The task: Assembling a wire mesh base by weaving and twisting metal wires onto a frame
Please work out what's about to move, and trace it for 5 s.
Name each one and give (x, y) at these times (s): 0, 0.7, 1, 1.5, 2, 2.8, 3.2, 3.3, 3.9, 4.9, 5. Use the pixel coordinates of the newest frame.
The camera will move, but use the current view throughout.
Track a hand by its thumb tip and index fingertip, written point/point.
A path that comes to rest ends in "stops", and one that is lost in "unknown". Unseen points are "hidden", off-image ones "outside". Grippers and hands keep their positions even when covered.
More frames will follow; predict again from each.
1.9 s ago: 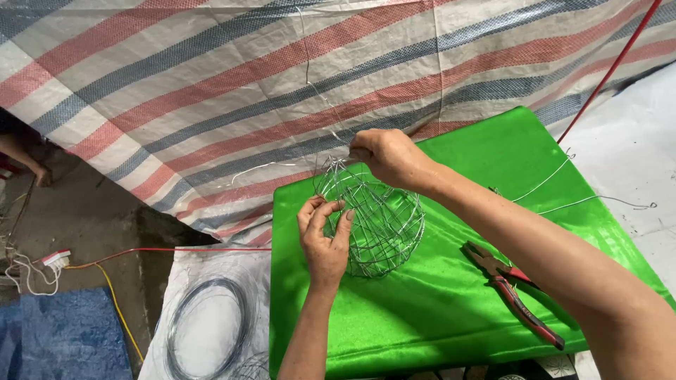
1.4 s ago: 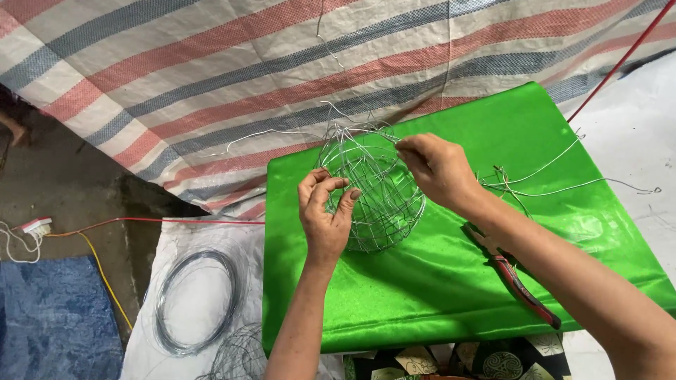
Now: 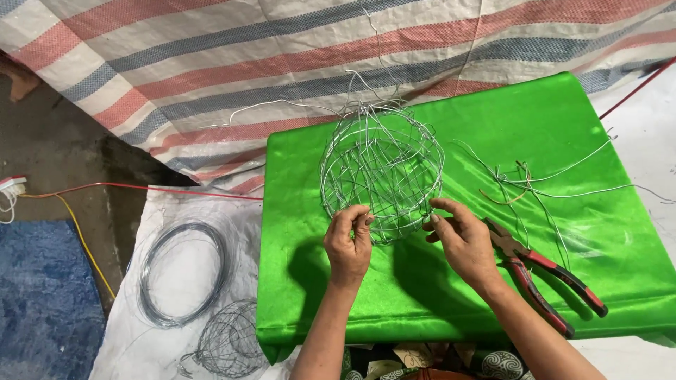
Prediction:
large wire mesh basket frame: (381, 175) (390, 161) (391, 161) (392, 166) (393, 166) (363, 161) (374, 161) (377, 163) (375, 164) (365, 162) (365, 163)
left hand: (370, 212)/(368, 210) (336, 196)/(340, 193) (352, 207)/(349, 196) (357, 207)/(363, 204) (360, 208)/(363, 211) (322, 206)/(333, 221) (338, 209)/(341, 227) (338, 209)/(343, 227) (343, 210)/(349, 223) (358, 212)/(362, 213) (364, 236)/(363, 210)
right hand: (436, 218)/(433, 199) (415, 220)/(411, 208) (414, 216)/(407, 213) (414, 220)/(407, 219) (406, 213)/(402, 194) (321, 282)/(312, 247) (337, 280)/(327, 252) (340, 280)/(329, 254) (330, 273)/(319, 245) (344, 269)/(334, 247) (346, 266)/(337, 252)

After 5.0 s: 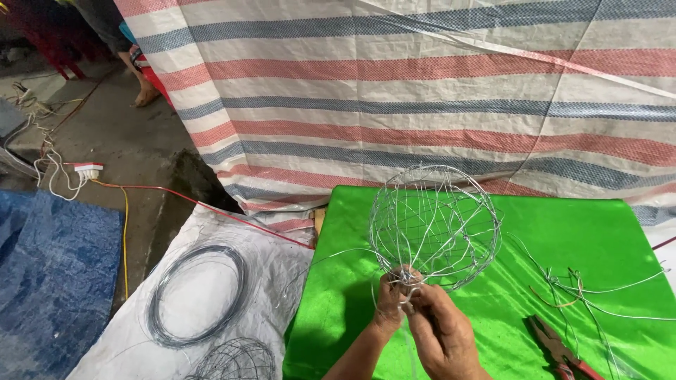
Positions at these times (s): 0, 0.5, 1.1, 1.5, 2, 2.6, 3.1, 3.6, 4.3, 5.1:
large wire mesh basket frame: (434, 227) (430, 228) (413, 225) (453, 177) (462, 152) (435, 170) (429, 178) (418, 176) stops
left hand: (412, 296)/(414, 271) (425, 286)/(434, 289) (419, 277)/(426, 272) (415, 246)/(413, 225) (414, 202)/(431, 196) (439, 238)/(436, 235) (461, 245)/(454, 233) (454, 244)/(446, 238) (448, 240)/(443, 237) (453, 243)/(446, 237)
right hand: (409, 311)/(403, 296) (483, 315)/(485, 326) (481, 331)/(470, 338) (495, 219)/(486, 227) (473, 221)/(465, 229) (465, 250)/(465, 259) (487, 244)/(483, 266) (478, 242)/(475, 260) (470, 248)/(475, 256) (467, 248)/(472, 257)

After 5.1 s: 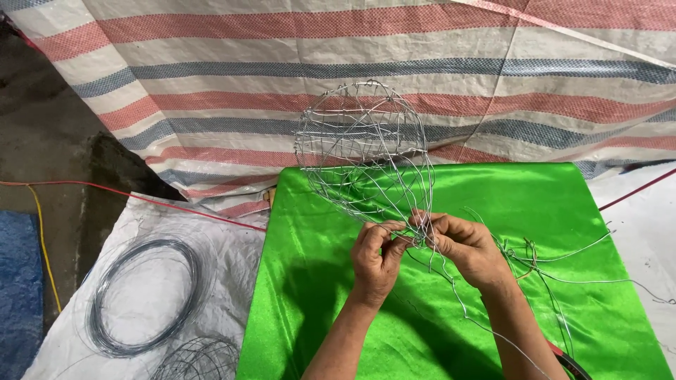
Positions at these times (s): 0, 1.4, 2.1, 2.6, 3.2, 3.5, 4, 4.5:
large wire mesh basket frame: (364, 156) (371, 152) (379, 153) (380, 153) (385, 160) (379, 157) (398, 160) (380, 235)
left hand: (410, 234)/(403, 227) (403, 232)/(395, 223) (396, 231)/(387, 218) (392, 232)/(383, 215) (396, 239)/(390, 222) (398, 241)/(388, 222) (306, 207)/(313, 198) (318, 236)/(298, 198)
right hand: (426, 238)/(431, 246) (423, 239)/(427, 245) (415, 246)/(415, 239) (412, 247)/(411, 239) (438, 221)/(438, 201) (423, 215)/(397, 203) (439, 92)/(426, 91) (453, 110)/(442, 141)

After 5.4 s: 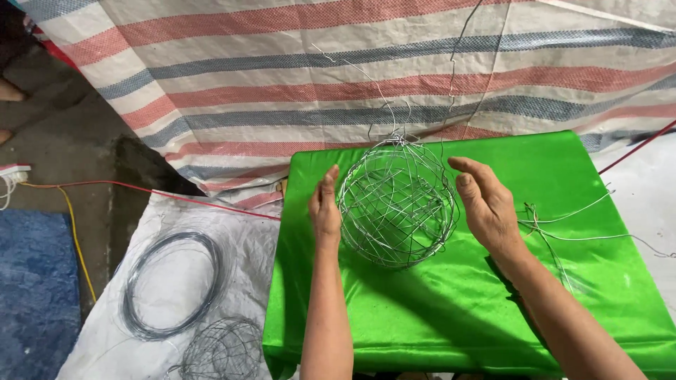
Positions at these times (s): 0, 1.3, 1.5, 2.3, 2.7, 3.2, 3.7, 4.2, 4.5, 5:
left hand: (325, 177)/(335, 168) (344, 192)/(355, 191) (341, 183)/(353, 182) (360, 171)/(365, 159) (357, 176)/(359, 167) (355, 178)/(357, 170) (336, 182)/(336, 177) (347, 187)/(345, 187) (341, 189)/(343, 186) (344, 174)/(353, 157)
right hand: (461, 174)/(452, 158) (425, 186)/(421, 156) (428, 184)/(421, 156) (424, 183)/(419, 158) (419, 183)/(415, 158) (422, 182)/(417, 156) (469, 164)/(465, 160) (456, 175)/(455, 175) (458, 167)/(451, 175) (479, 178)/(470, 178)

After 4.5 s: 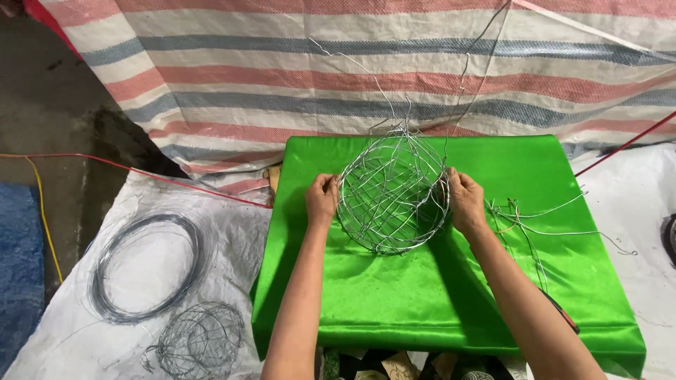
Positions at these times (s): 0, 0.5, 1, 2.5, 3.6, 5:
large wire mesh basket frame: (394, 192) (396, 199) (394, 197) (397, 193) (395, 189) (355, 191)
left hand: (337, 181)/(339, 178) (350, 164)/(358, 148) (364, 181)/(364, 171) (401, 246)/(393, 242) (408, 249)/(401, 248) (393, 259)/(395, 260)
right hand: (452, 166)/(445, 174) (477, 177)/(467, 177) (442, 195)/(446, 186) (419, 241)/(423, 240) (438, 255)/(439, 233) (394, 252)/(398, 249)

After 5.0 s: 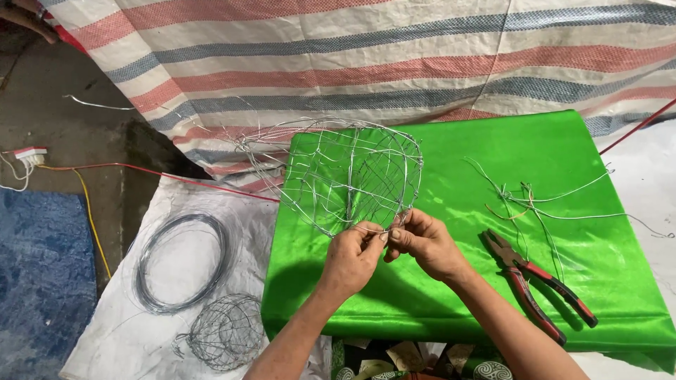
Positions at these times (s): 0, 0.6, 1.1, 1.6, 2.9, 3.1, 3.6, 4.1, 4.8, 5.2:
large wire mesh basket frame: (343, 175) (346, 176) (339, 179) (345, 186) (357, 183) (357, 181) (353, 181) (358, 178) (352, 182) (350, 185)
left hand: (384, 240)/(387, 241) (389, 236)/(391, 236) (394, 239)/(391, 243) (387, 255)/(388, 251) (402, 249)/(400, 249) (403, 246)/(404, 242) (404, 238)/(403, 243) (396, 233)/(397, 237) (394, 246)/(396, 243) (393, 252)/(395, 249)
right hand: (385, 233)/(390, 231) (395, 231)/(398, 226) (386, 246)/(389, 237) (392, 258)/(395, 253) (400, 257)/(401, 253) (414, 256)/(409, 225) (411, 226)/(419, 209) (416, 210)/(415, 202) (409, 225)/(413, 211) (448, 192)/(440, 185)

